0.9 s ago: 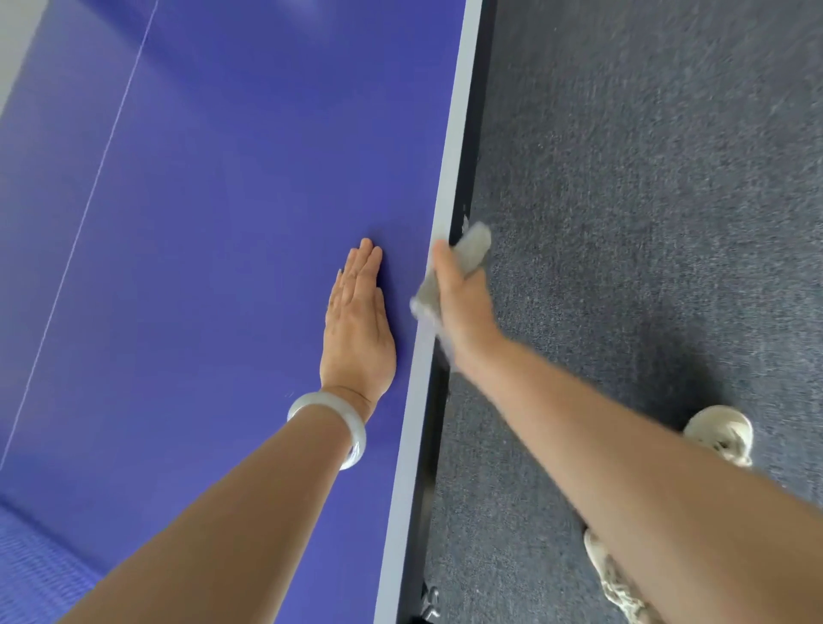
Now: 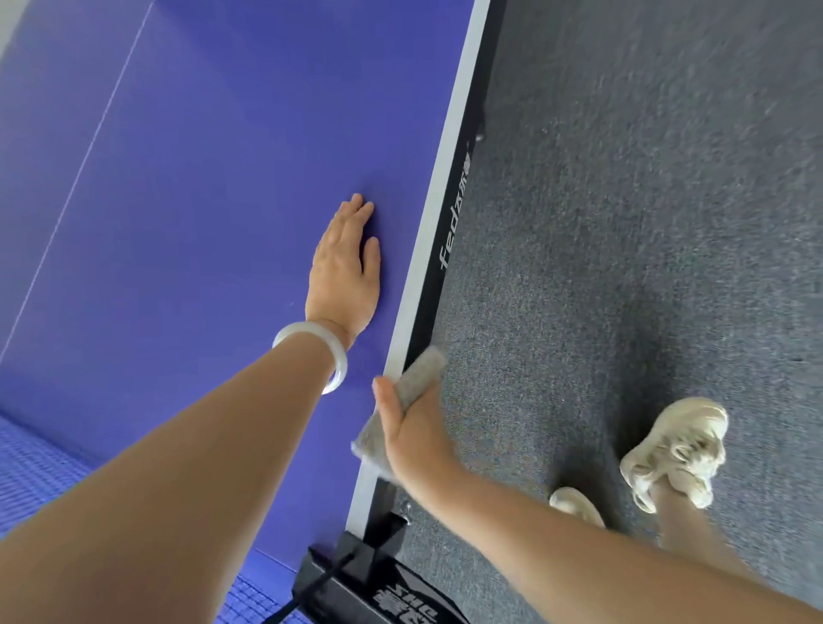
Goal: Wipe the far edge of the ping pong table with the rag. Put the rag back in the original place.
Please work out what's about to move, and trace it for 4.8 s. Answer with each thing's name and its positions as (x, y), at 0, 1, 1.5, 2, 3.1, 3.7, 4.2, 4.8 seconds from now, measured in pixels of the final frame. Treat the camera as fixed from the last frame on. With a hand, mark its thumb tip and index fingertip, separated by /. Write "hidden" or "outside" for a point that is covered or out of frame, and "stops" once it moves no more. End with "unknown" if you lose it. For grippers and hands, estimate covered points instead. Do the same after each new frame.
gray cleaning rag: (400, 405) (417, 318) (441, 205) (474, 90) (641, 82) outside outside outside
left hand: (366, 241)/(366, 207) (367, 242)/(368, 205) (353, 225)/(368, 206) (408, 90)/(408, 58) (482, 83)/(457, 59) outside outside outside
right hand: (373, 378)/(391, 384) (400, 302)/(434, 268) (415, 198)/(463, 175) (462, 77)/(497, 56) (638, 33)/(613, 68) outside outside outside

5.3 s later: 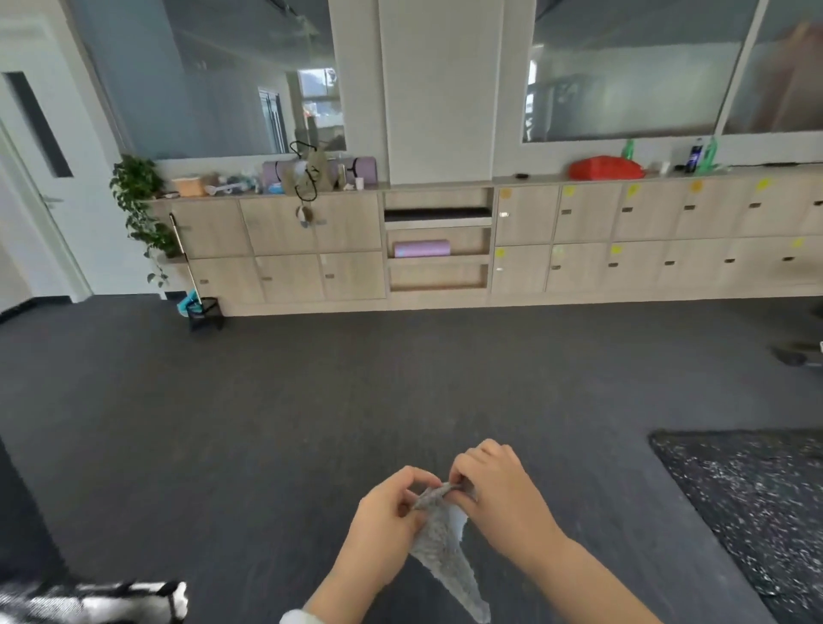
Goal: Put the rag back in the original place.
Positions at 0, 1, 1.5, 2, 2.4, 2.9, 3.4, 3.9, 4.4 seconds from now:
gray cleaning rag: (444, 540) (417, 239) (405, 229) (417, 209) (416, 195) (407, 184) (403, 179) (400, 183) (401, 186)
left hand: (416, 522)/(444, 497) (394, 248)/(392, 246) (398, 222)/(397, 228) (412, 203)/(414, 205) (412, 196)/(404, 193) (400, 176)/(402, 179) (395, 178)/(395, 175) (396, 179)/(396, 176) (399, 184)/(398, 181)
right hand: (441, 489)/(451, 484) (440, 218)/(439, 217) (401, 220)/(399, 214) (414, 207)/(413, 205) (419, 191)/(418, 187) (415, 180)/(413, 181) (411, 176)/(407, 174) (402, 182)/(399, 179) (402, 190)/(402, 188)

